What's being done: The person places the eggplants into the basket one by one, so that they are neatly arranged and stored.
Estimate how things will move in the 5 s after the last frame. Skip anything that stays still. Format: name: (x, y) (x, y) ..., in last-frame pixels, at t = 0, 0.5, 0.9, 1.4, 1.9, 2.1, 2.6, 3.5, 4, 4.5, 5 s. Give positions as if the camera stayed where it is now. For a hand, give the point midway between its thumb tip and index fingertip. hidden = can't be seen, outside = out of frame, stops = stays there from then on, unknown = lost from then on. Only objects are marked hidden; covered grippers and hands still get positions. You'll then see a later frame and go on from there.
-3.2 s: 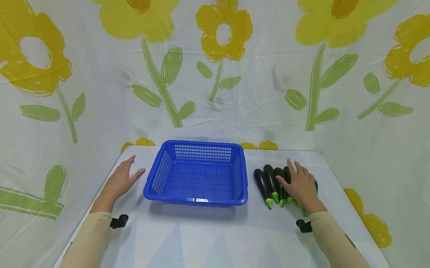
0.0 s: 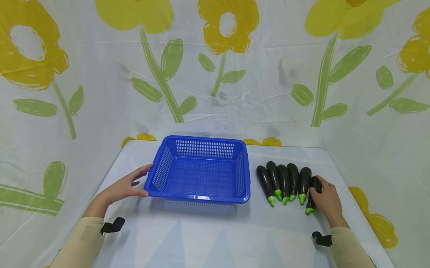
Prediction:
dark purple eggplant with green stem: (313, 194) (313, 193) (312, 193) (312, 192) (312, 192) (312, 192) (313, 192) (311, 185) (305, 181) (300, 181) (295, 180)
left hand: (149, 179) (150, 176) (150, 169) stops
right hand: (317, 183) (317, 183) (317, 183) (316, 182) (315, 182) (316, 182) (315, 182) (313, 177) (308, 174) (303, 173) (297, 172)

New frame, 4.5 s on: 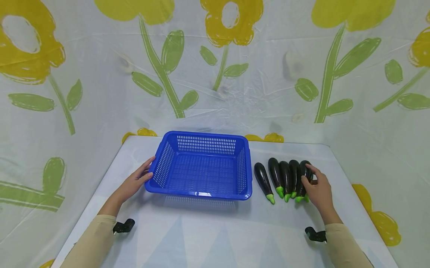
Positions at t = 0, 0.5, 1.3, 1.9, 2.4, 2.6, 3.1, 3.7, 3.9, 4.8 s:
dark purple eggplant with green stem: (303, 179) (298, 179) (287, 178) (283, 176) (279, 174) (277, 173) (274, 170) (267, 168) (265, 167) (254, 163)
right hand: (306, 171) (299, 170) (288, 169) (283, 167) (279, 165) (277, 164) (273, 161) (267, 158) (265, 157) (252, 154)

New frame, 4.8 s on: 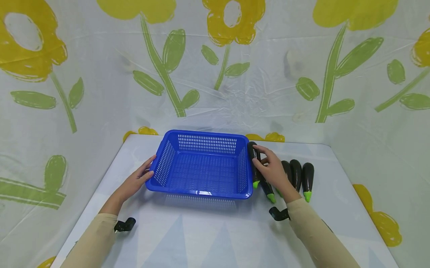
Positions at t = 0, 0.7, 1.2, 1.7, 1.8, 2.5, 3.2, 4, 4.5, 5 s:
dark purple eggplant with green stem: (255, 162) (248, 161) (241, 159) (238, 158) (237, 158) (229, 153) (224, 151) (215, 147) (208, 147) (203, 147)
right hand: (252, 153) (245, 151) (238, 149) (234, 147) (233, 146) (225, 142) (220, 140) (211, 137) (204, 137) (199, 139)

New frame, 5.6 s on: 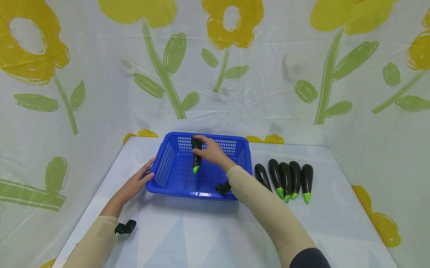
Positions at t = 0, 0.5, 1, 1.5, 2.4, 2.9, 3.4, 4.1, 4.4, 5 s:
dark purple eggplant with green stem: (197, 153) (193, 156) (188, 159) (183, 164) (180, 167) stops
right hand: (192, 144) (187, 148) (183, 152) (177, 157) (175, 161) (175, 161) (176, 160) (179, 154) (181, 153) (183, 153)

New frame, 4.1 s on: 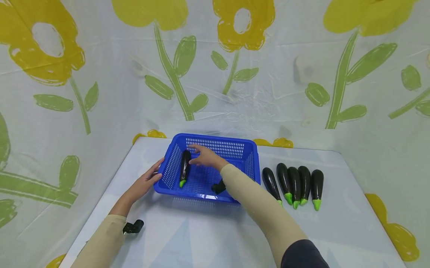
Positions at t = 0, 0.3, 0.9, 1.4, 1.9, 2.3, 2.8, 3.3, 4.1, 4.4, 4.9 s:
right hand: (187, 155) (188, 154) (191, 154) (196, 153) (202, 154) (206, 154) (211, 154) (219, 153) (229, 151) (232, 151) (240, 150)

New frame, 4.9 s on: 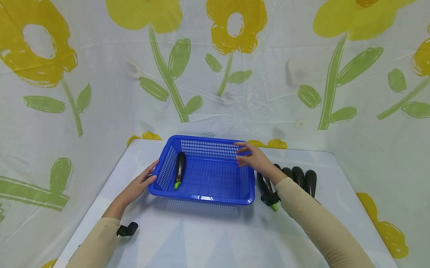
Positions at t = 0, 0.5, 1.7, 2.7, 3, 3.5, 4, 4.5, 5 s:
dark purple eggplant with green stem: (266, 188) (266, 188) (266, 188) (267, 186) (266, 187) (264, 188) (264, 186) (267, 181) (268, 176)
right hand: (234, 151) (244, 151) (262, 165) (260, 177) (259, 178) (258, 178) (259, 175) (261, 171) (261, 167)

